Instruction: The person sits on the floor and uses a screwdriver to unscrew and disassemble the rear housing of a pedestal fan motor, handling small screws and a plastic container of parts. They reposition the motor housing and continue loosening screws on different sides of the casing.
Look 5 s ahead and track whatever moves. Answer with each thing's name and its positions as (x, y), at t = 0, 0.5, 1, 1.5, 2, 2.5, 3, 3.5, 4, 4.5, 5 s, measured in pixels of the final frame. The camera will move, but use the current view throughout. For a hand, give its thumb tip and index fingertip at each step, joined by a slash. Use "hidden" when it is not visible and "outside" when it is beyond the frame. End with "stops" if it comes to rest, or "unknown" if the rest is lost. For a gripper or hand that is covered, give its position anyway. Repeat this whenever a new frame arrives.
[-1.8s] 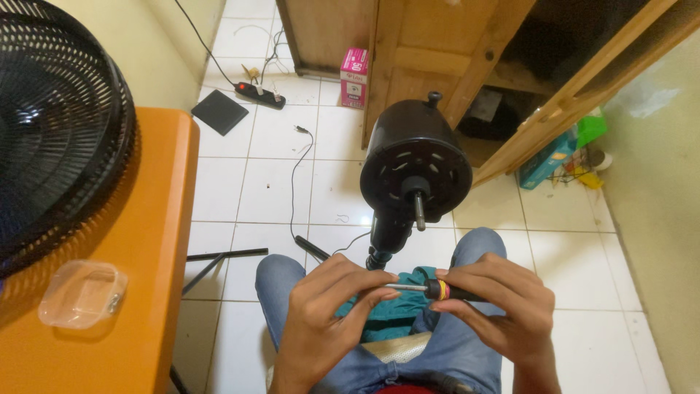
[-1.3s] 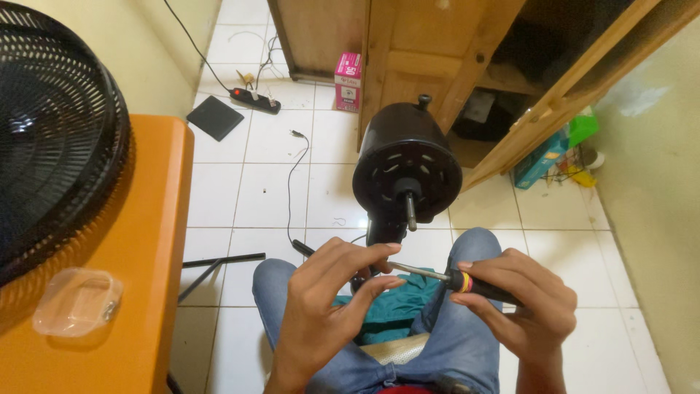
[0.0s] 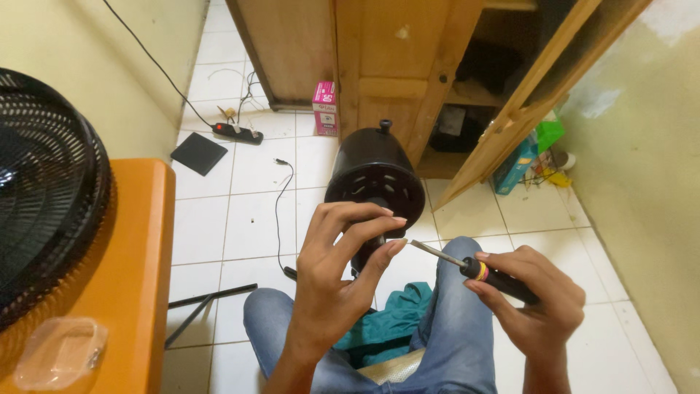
black-handled flathead screwdriver: (474, 268) (477, 266) (481, 264) (476, 263) (469, 250) (454, 238) (442, 227) (430, 207) (415, 203) (406, 201) (416, 202)
black fan motor housing: (376, 178) (376, 178) (376, 178) (379, 182) (375, 187) (364, 202) (359, 214) stops
left hand: (399, 245)/(397, 221) (405, 224)/(401, 196) (425, 214)/(402, 150) (394, 204)/(394, 158) (374, 237)/(389, 174) (363, 261)/(380, 200) (359, 278)/(377, 219) stops
right hand: (464, 276)/(488, 251) (468, 273)/(493, 249) (474, 271)/(498, 248) (469, 270)/(492, 247) (464, 259)/(482, 234) (453, 250)/(463, 224) (447, 236)/(448, 215) (441, 212)/(429, 197) (420, 206)/(412, 195) (409, 204)/(400, 196) (422, 210)/(412, 195)

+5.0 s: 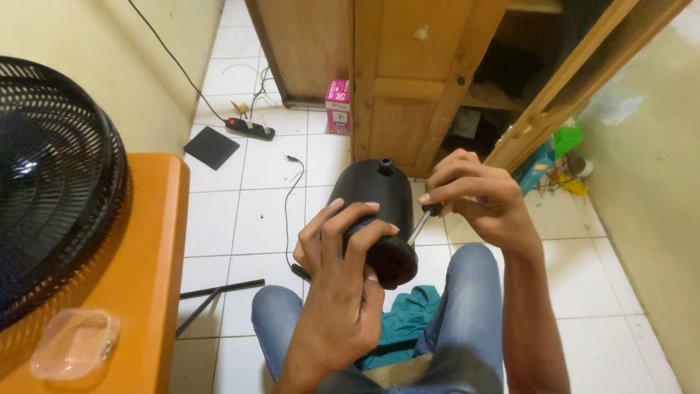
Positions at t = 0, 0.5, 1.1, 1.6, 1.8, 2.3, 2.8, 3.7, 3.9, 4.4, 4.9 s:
black-handled flathead screwdriver: (431, 208) (439, 209) (448, 213) (459, 219) (460, 220) (448, 211) (468, 226) (476, 239) (478, 235) (462, 213) (429, 188)
left hand: (366, 283)/(391, 228) (365, 284)/(388, 228) (365, 282)/(389, 228) (366, 281)/(392, 228) (366, 278)/(392, 227) (369, 273)/(393, 223) (369, 274)/(393, 225) (372, 273)/(398, 229) (377, 273)/(402, 229) (386, 279)/(411, 235) (396, 281)/(422, 238)
right hand: (437, 216)/(428, 200) (443, 215)/(436, 198) (453, 218)/(444, 199) (460, 222)/(457, 202) (462, 224)/(460, 204) (453, 220)/(447, 200) (474, 228)/(467, 209) (478, 243)/(481, 224) (481, 241)/(486, 221) (467, 219)/(466, 199) (447, 195)/(425, 175)

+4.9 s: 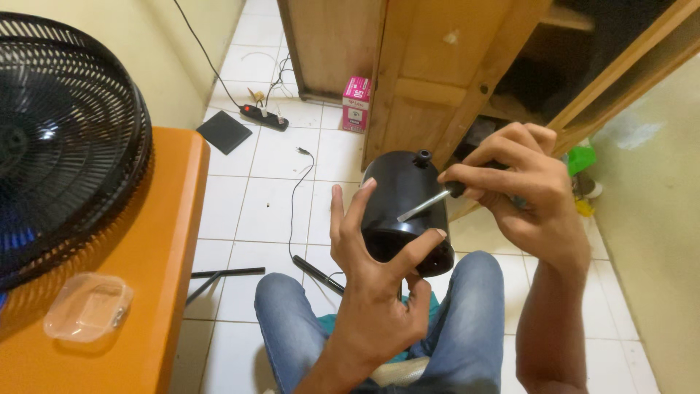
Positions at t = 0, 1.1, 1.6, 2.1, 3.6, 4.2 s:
black-handled flathead screwdriver: (453, 189) (448, 199) (455, 198) (467, 189) (474, 233) (445, 267)
black fan motor housing: (406, 211) (412, 209) (421, 202) (418, 201) (418, 193) (418, 194)
left hand: (411, 278)/(444, 237) (421, 282)/(451, 243) (427, 268)/(462, 227) (421, 265)/(454, 223) (422, 267)/(385, 203) (412, 280)/(405, 244)
right hand: (470, 198)/(452, 176) (474, 205)/(435, 188) (484, 206)/(448, 185) (469, 195)/(465, 166) (468, 245)/(485, 220) (439, 281)/(461, 253)

